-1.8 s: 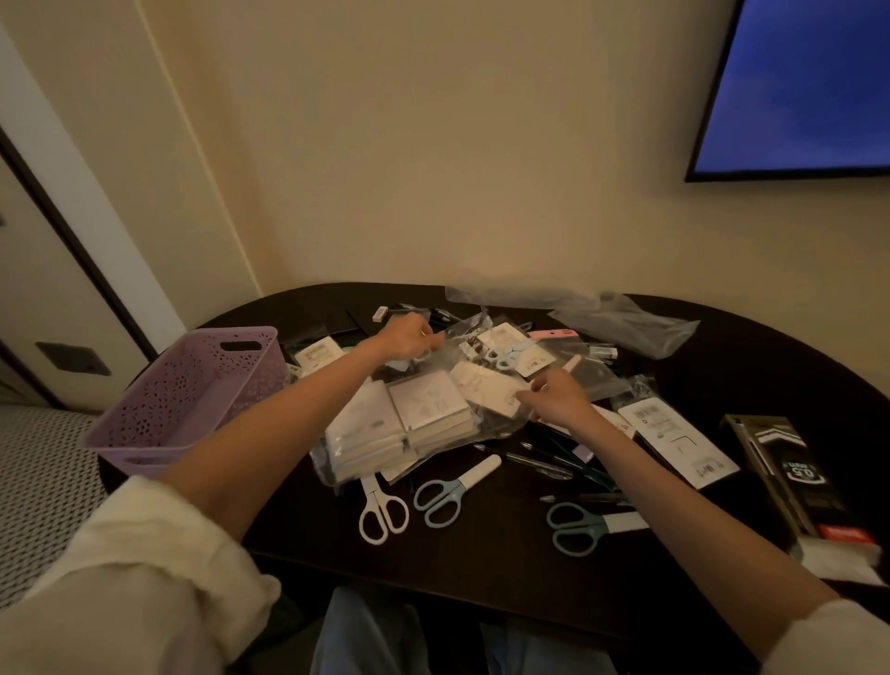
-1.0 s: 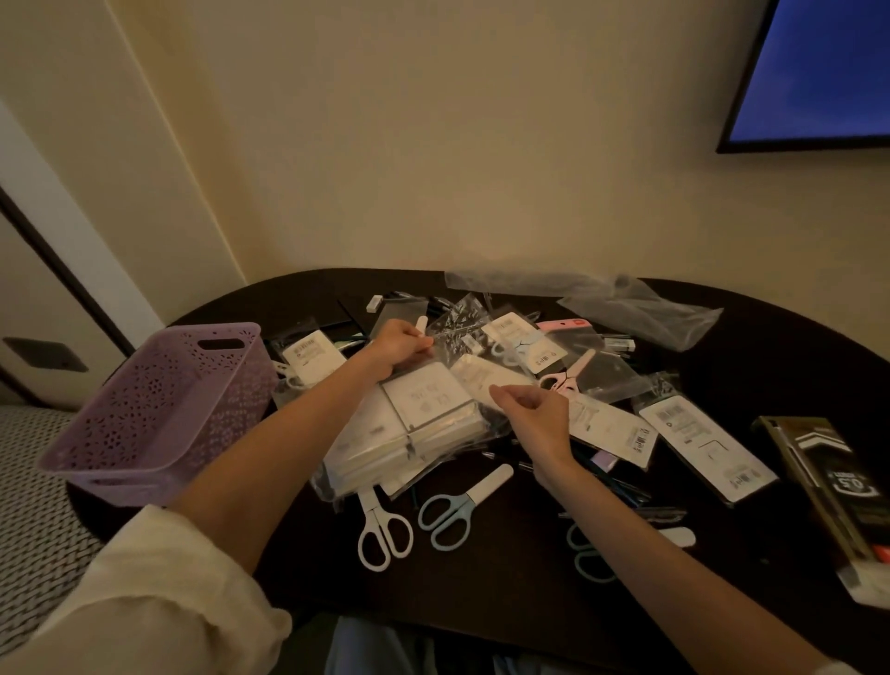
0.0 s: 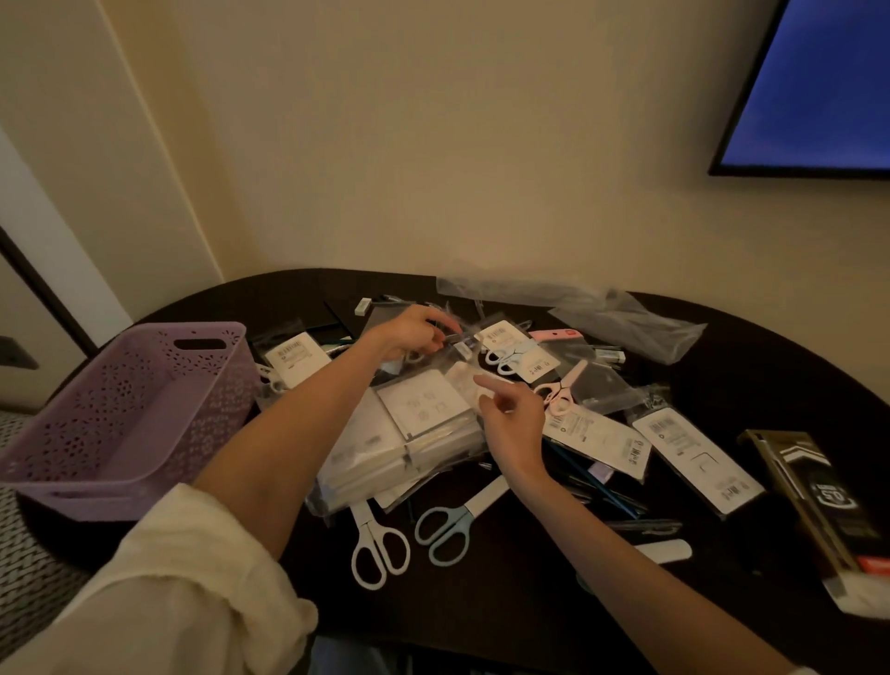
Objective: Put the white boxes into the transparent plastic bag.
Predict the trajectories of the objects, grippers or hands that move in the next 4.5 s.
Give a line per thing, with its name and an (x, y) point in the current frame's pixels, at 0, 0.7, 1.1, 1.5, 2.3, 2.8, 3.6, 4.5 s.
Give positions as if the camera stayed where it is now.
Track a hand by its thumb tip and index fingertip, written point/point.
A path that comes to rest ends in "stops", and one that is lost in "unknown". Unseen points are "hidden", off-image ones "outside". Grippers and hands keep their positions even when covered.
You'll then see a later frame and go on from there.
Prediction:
left hand: (430, 349)/(455, 334) (416, 344)/(428, 339) (431, 331)/(429, 331) (400, 354)/(406, 345) (453, 383)/(423, 376) (439, 366)/(428, 383) (322, 384)/(299, 361) (343, 408)/(325, 413)
right hand: (487, 398)/(475, 374) (479, 405)/(463, 381) (480, 408)/(460, 380) (471, 414)/(456, 395) (477, 434)/(455, 427) (473, 435)/(458, 429) (439, 394)/(476, 368) (437, 401)/(456, 392)

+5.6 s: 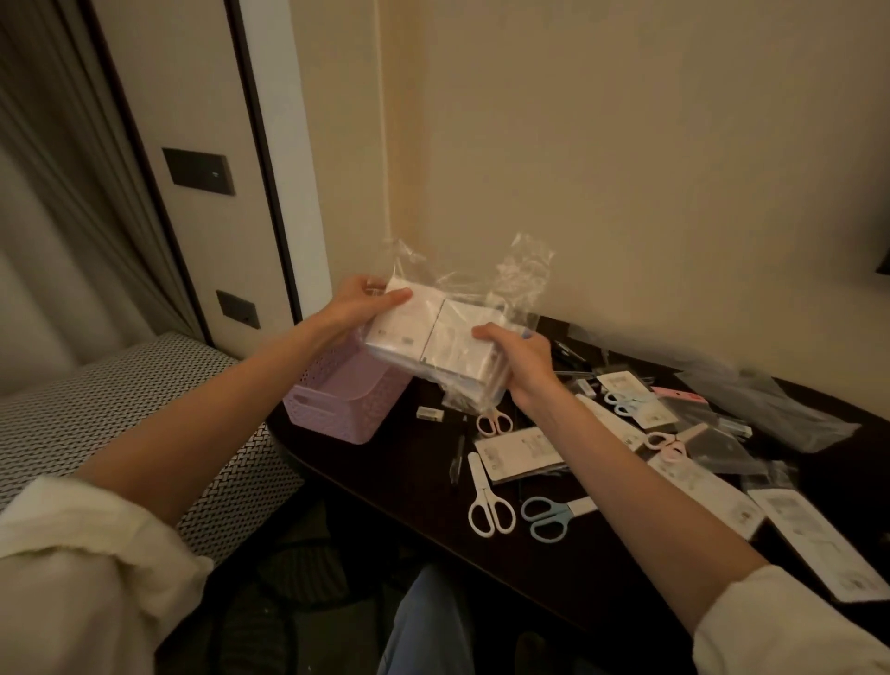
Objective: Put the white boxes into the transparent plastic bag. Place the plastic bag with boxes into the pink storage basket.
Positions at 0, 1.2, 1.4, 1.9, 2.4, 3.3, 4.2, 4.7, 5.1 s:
clear plastic bag of white boxes: (438, 334) (335, 303) (334, 307) (358, 293) (355, 297) (328, 331) (331, 346) stops
pink storage basket: (345, 392) (345, 392) (345, 392) (345, 378) (339, 386) (376, 368) stops
left hand: (410, 294)/(404, 293) (326, 317)/(290, 299) (323, 320)/(292, 301) (316, 340)/(302, 342) (307, 367)/(305, 370) (295, 311)/(317, 352) (278, 298)/(293, 309) (415, 387)/(419, 359) (390, 385)/(396, 380)
right hand: (466, 323)/(491, 330) (380, 298)/(373, 276) (379, 302)/(376, 279) (376, 277)/(418, 259) (349, 310)/(387, 311) (311, 365)/(343, 335) (410, 336)/(407, 320) (463, 364)/(455, 351) (477, 388)/(469, 374)

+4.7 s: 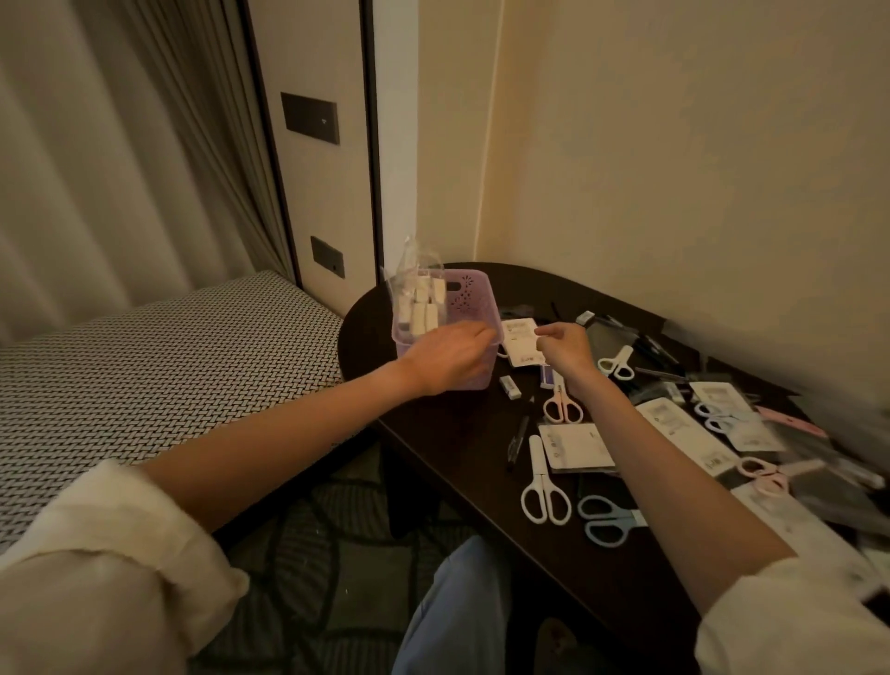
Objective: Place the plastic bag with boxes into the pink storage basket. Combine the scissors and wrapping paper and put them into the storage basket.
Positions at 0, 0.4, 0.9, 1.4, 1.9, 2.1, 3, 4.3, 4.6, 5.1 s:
pink storage basket: (452, 327) (451, 329) (423, 328) stops
scissors wrapper with white card and blue header: (576, 447) (576, 447) (576, 447) (576, 447) (611, 452) (611, 450) (599, 448) (614, 425) (571, 428) (504, 402)
left hand: (489, 360)/(497, 332) (463, 353)/(470, 349) (406, 341)/(414, 338) (503, 394)/(504, 361) (586, 484)/(585, 402) (574, 472)/(576, 411) (541, 434)/(526, 406) (557, 374)/(569, 393) (544, 387)/(591, 422) (479, 353)/(516, 378)
right hand: (542, 345)/(535, 331) (552, 373)/(546, 357) (551, 376)/(550, 355) (633, 400)/(631, 375) (643, 476)/(648, 425) (646, 475)/(654, 426) (587, 478)/(593, 439) (623, 444)/(615, 419) (594, 442)/(584, 416) (558, 478)/(560, 463)

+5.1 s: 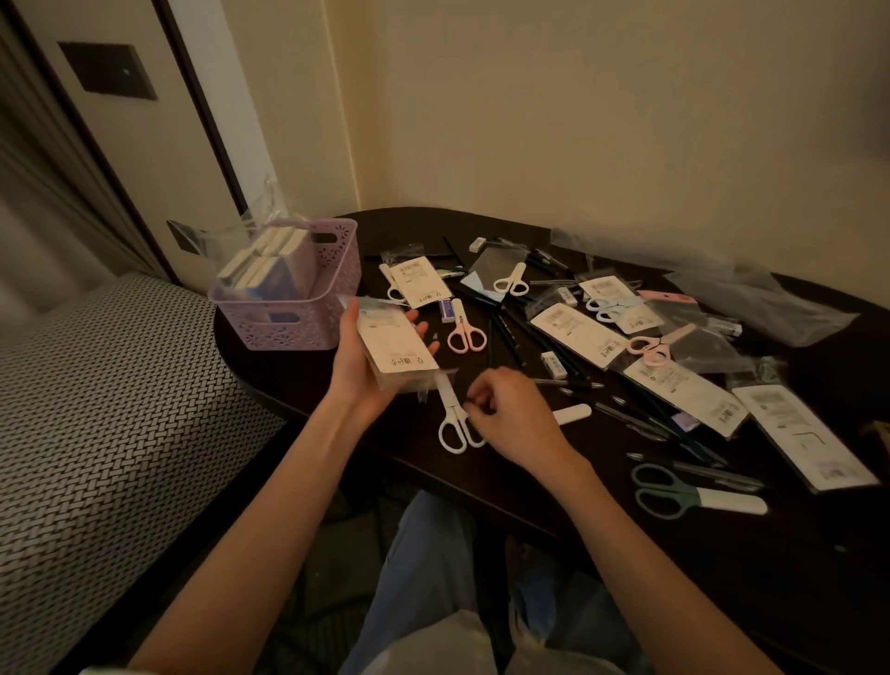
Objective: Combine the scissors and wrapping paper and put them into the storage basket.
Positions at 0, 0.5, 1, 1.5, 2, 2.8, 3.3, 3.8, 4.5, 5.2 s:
large white scissors: (455, 416) (470, 397) (474, 404) (466, 414) (471, 400) (481, 394) (468, 392) (472, 383) hidden hidden
scissors wrapper with white card and blue header: (394, 342) (371, 336) (402, 332) (383, 334) (416, 350) (451, 358) (451, 368) (448, 363) (451, 372) (451, 363)
left hand: (355, 298)/(407, 316) (337, 294)/(377, 288) (383, 292)/(413, 280) (343, 298)/(389, 290) (383, 317)/(424, 320) (416, 325)/(462, 323) (421, 341)/(471, 340) (415, 335)/(469, 338) (456, 354)/(466, 346) (462, 369)/(472, 332)
right hand: (465, 403)/(465, 388) (467, 408)/(482, 404) (489, 414)/(486, 414) (476, 421)/(480, 422) (476, 405)/(482, 411) (491, 393)/(497, 391) (495, 405)/(473, 390) (492, 382)/(487, 367) (483, 420)/(479, 374) (481, 391)/(504, 375)

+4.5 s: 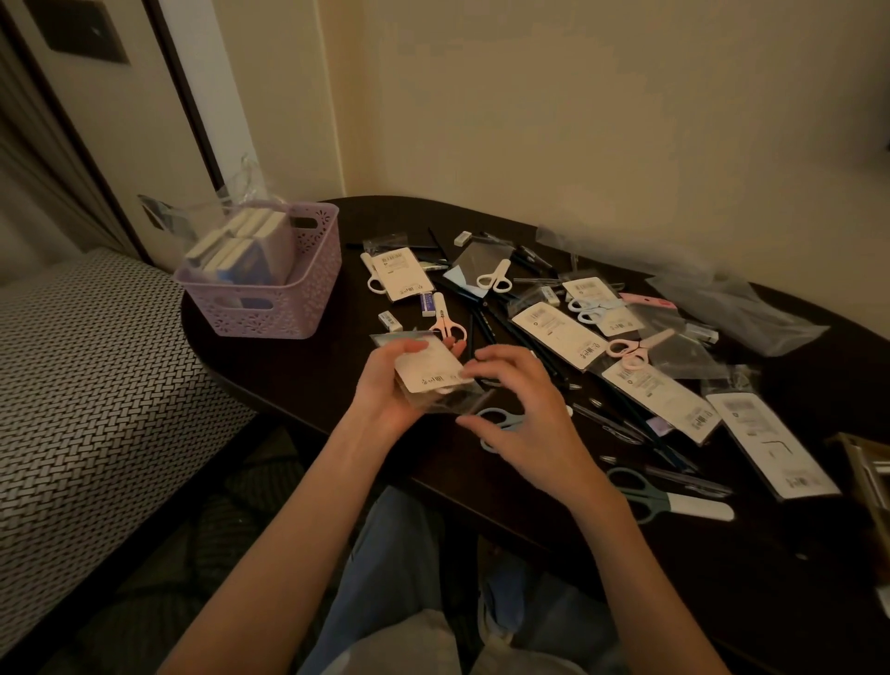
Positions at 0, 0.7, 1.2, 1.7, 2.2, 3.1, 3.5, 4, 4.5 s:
scissors wrapper with white card and blue header: (428, 367) (428, 358) (427, 303) (326, 201) (254, 208) (264, 206) (292, 243) (292, 249) (294, 255)
left hand: (434, 350)/(446, 341) (439, 365)/(452, 327) (390, 341)/(376, 289) (337, 238)/(346, 240) (247, 218)/(256, 233) (260, 225)/(254, 225) (284, 262)/(277, 261) (280, 277)/(291, 268) (278, 269)/(272, 277)
right hand: (457, 419)/(456, 371) (458, 389)/(482, 373) (452, 322)/(450, 319) (339, 222)/(333, 223) (317, 278)/(312, 259) (298, 284)/(288, 283) (322, 283)/(301, 276) (320, 260)/(302, 262) (324, 263)/(297, 243)

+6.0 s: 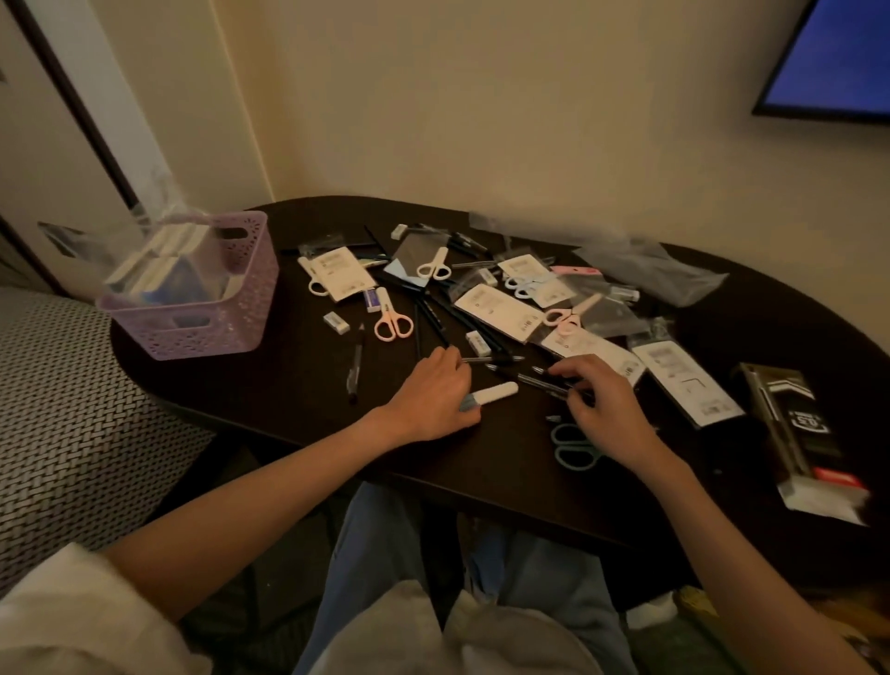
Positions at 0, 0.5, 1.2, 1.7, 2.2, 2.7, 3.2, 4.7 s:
light blue scissors with white cap: (476, 399) (523, 360) (659, 322) (655, 313) (570, 335) (528, 355) (509, 377) (423, 380)
clear wrapper with pink header: (598, 299) (598, 299) (598, 299) (574, 285) (466, 328) (392, 334) (396, 337) (395, 369)
left hand: (483, 402)/(466, 381) (531, 348)/(527, 357) (616, 331)/(596, 309) (580, 282)/(579, 281) (466, 374)/(481, 348) (426, 385)/(444, 352) (436, 389)/(451, 362) (425, 390)/(427, 380)
right hand: (568, 391)/(546, 369) (569, 350)/(552, 351) (667, 333)/(649, 334) (665, 324)/(647, 326) (589, 338)/(571, 333) (541, 352)/(533, 341) (503, 367)/(496, 364) (446, 381)/(432, 375)

